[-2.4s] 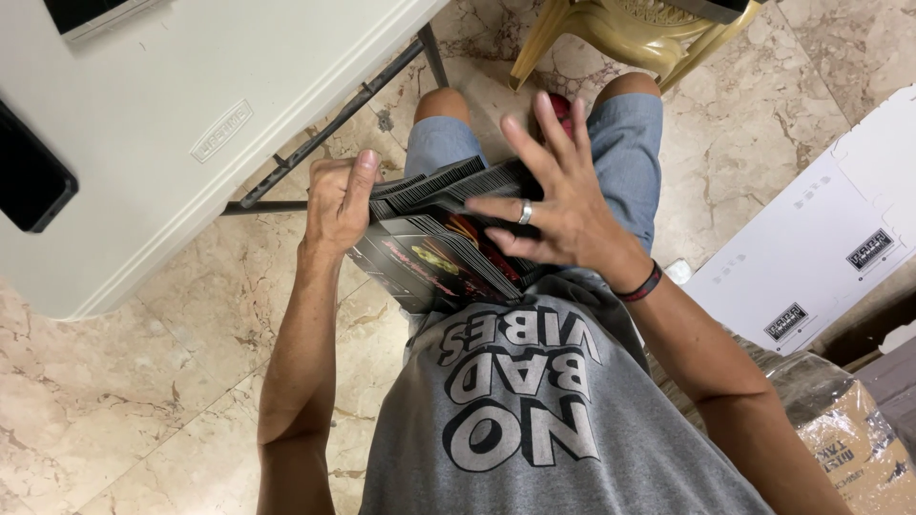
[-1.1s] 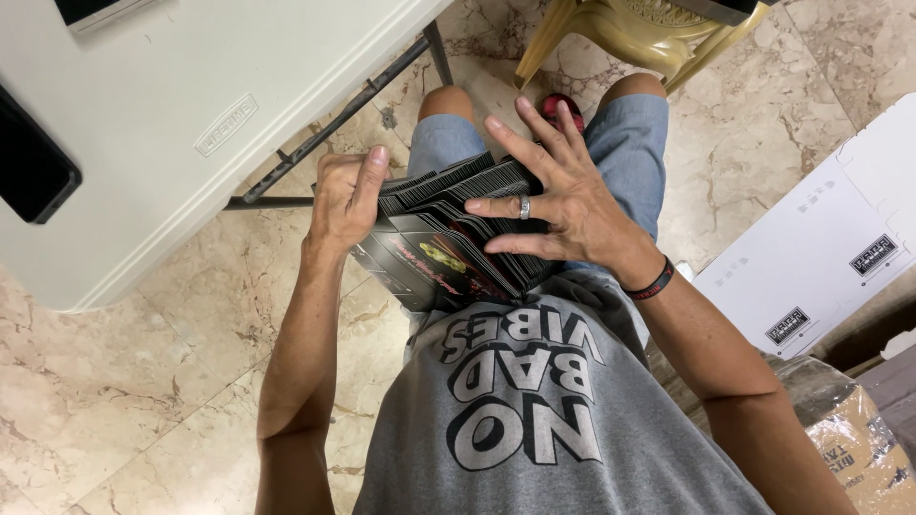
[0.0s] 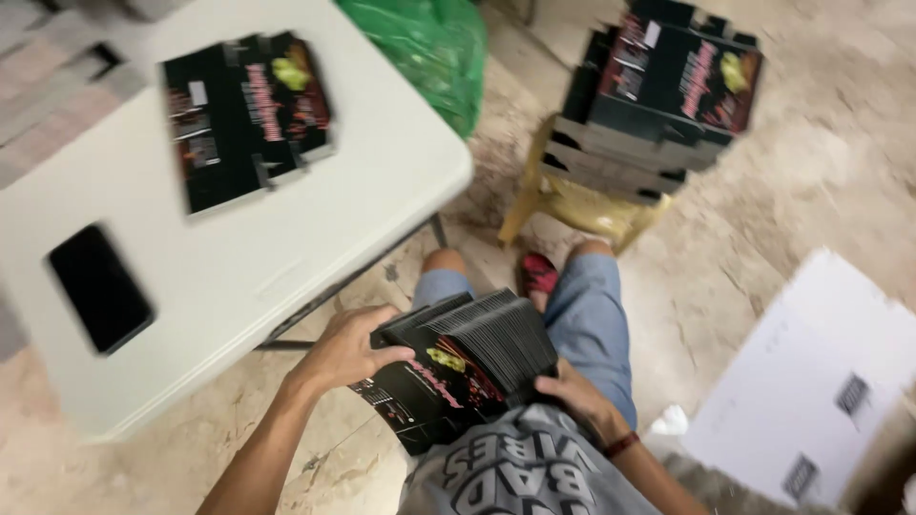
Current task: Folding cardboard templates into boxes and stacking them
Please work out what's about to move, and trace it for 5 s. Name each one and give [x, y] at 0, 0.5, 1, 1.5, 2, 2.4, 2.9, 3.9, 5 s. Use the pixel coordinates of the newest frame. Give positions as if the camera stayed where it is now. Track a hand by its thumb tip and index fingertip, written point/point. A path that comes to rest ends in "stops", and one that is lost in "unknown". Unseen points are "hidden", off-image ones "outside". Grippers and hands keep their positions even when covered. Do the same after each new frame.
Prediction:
stack of black printed box templates: [455, 369] [302, 185] [282, 176] [290, 180] [233, 187] [261, 181] [270, 107] [317, 111] [681, 64]
left hand: [412, 355]/[403, 326] [238, 268]/[196, 252] [243, 242]/[163, 213] [189, 276]/[107, 253] [60, 287]/[88, 365] [243, 180]/[205, 148] [217, 172]/[193, 159] [292, 203]/[254, 174] [634, 56]/[609, 32]
right hand: [526, 377]/[529, 344] [393, 236]/[416, 142] [358, 170]/[363, 108] [395, 162]/[399, 121] [372, 172]/[371, 148] [375, 164]/[383, 160] [367, 117]/[371, 68] [446, 123]/[452, 68] [766, 60]/[771, 65]

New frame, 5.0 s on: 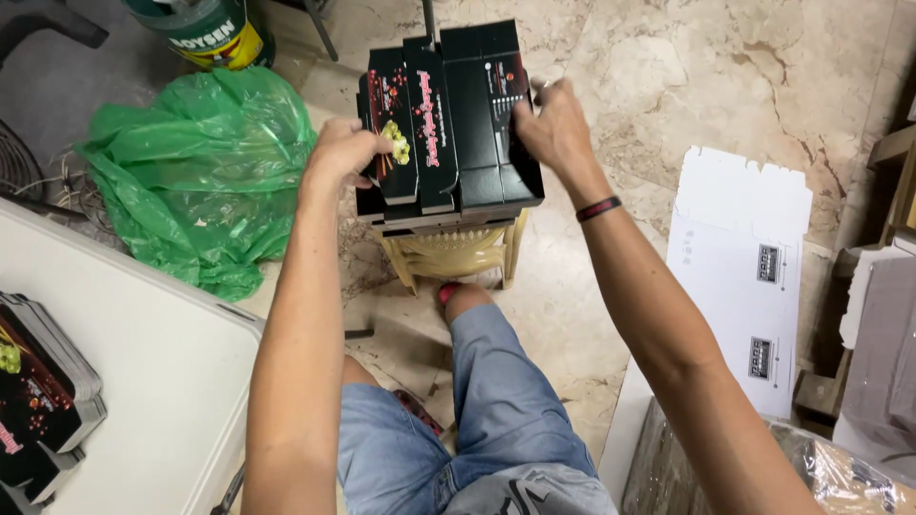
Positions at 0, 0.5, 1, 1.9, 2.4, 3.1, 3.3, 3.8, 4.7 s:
stack of black printed box templates: [449, 122] [451, 131] [454, 164] stops
stack of black printed box templates: [36, 401] [36, 401] [36, 401] [30, 383] outside outside outside outside [53, 483]
left hand: [393, 146]/[361, 122] [392, 126]/[389, 136] [208, 262]/[160, 220] outside outside outside outside outside outside
right hand: [522, 93]/[535, 85] [505, 91]/[525, 130] [608, 185]/[584, 183] [514, 363]/[493, 351] [268, 440]/[259, 381] outside outside outside outside

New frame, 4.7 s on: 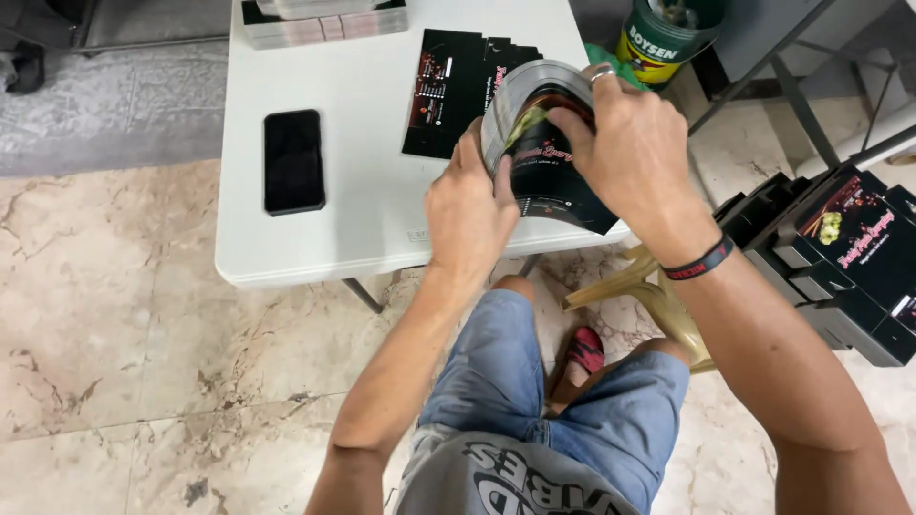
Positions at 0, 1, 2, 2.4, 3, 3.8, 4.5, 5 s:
stack of black printed box templates: [551, 150] [542, 169] [587, 384] [559, 411] [557, 397] [543, 403] [553, 396] [558, 386]
left hand: [504, 162]/[481, 131] [506, 169]/[484, 129] [554, 342]/[528, 336] [531, 372]/[521, 348] [488, 326]/[484, 301] [505, 293]/[498, 322] [484, 289]/[479, 334] [480, 287]/[472, 330]
right hand: [556, 111]/[603, 98] [520, 169]/[568, 142] [628, 348]/[696, 292] [562, 351]/[599, 360] [548, 352]/[599, 361] [523, 367]/[556, 345] [595, 438]/[582, 411] [605, 407]/[592, 380]

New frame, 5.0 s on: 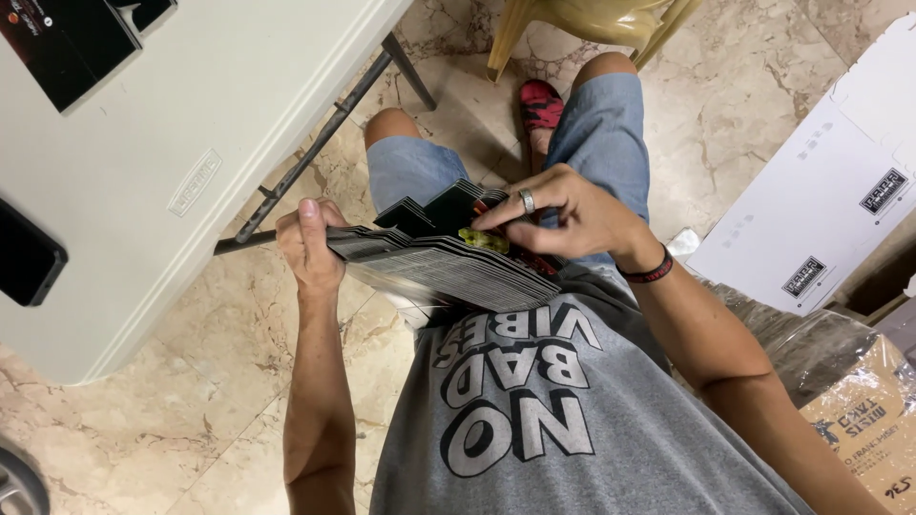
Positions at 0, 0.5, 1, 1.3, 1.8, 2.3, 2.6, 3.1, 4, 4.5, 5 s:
stack of black printed box templates: [444, 257] [446, 252] [443, 259] [433, 250] [432, 250] [433, 253] [433, 247] [429, 250] [432, 251] [433, 248] [425, 249]
right hand: [504, 243]/[475, 223] [501, 264]/[475, 220] [496, 228]/[467, 183] [486, 255]/[456, 216] [485, 249]/[455, 209] [477, 267]/[450, 223] [482, 256]/[455, 220] [472, 264]/[440, 223] [468, 241]/[434, 218] [462, 252]/[432, 214] [457, 267]/[427, 214]

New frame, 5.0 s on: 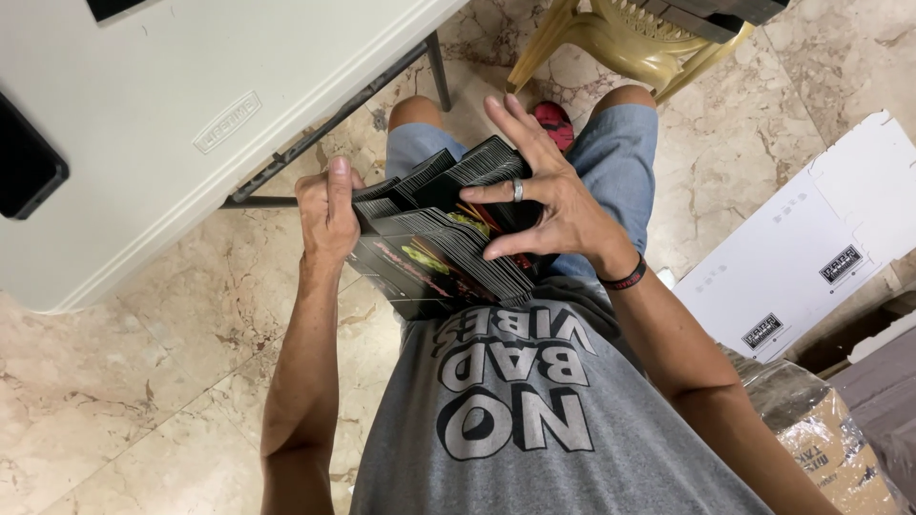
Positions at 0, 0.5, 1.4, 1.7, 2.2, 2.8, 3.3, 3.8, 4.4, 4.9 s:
stack of black printed box templates: [447, 232] [452, 232] [445, 233] [460, 238] [478, 253] [476, 229] [496, 206] [530, 166] outside outside
thin bunch of black printed box templates: hidden hidden hidden hidden [444, 264] [440, 252] [392, 239] outside outside outside
left hand: [335, 161]/[365, 202] [339, 164]/[364, 207] [335, 161]/[362, 199] [390, 183]/[408, 172] [459, 248]/[478, 174] [447, 253]/[466, 200] [359, 230]/[378, 182] outside outside outside
right hand: [479, 253]/[460, 196] [480, 225]/[471, 172] [471, 218]/[476, 147] [494, 227]/[516, 167] [514, 241]/[517, 217] [517, 223]/[519, 187] [547, 209]/[543, 170] [609, 181]/[600, 145] outside outside

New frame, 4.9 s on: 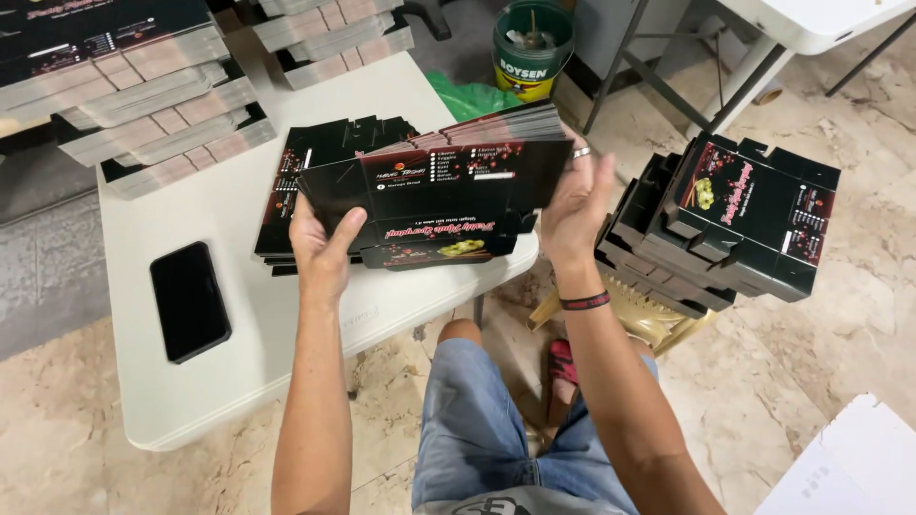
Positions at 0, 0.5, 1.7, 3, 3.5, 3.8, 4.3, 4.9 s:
stack of black printed box templates: [437, 186] [435, 199] [433, 195] [513, 184] [789, 179] [776, 189] [781, 200] [781, 199]
left hand: [363, 207]/[336, 177] [395, 253]/[332, 220] [407, 254]/[372, 227] [431, 245]/[411, 211] [711, 165]/[726, 154] [709, 173]/[718, 167] [719, 182]/[694, 191] [684, 227]/[667, 205]
right hand: [600, 159]/[560, 114] [528, 196]/[552, 143] [433, 172]/[435, 138] [608, 220]/[625, 189] [865, 199]/[856, 191] [848, 206]/[851, 202] [841, 213]/[846, 249] [820, 268]/[838, 280]

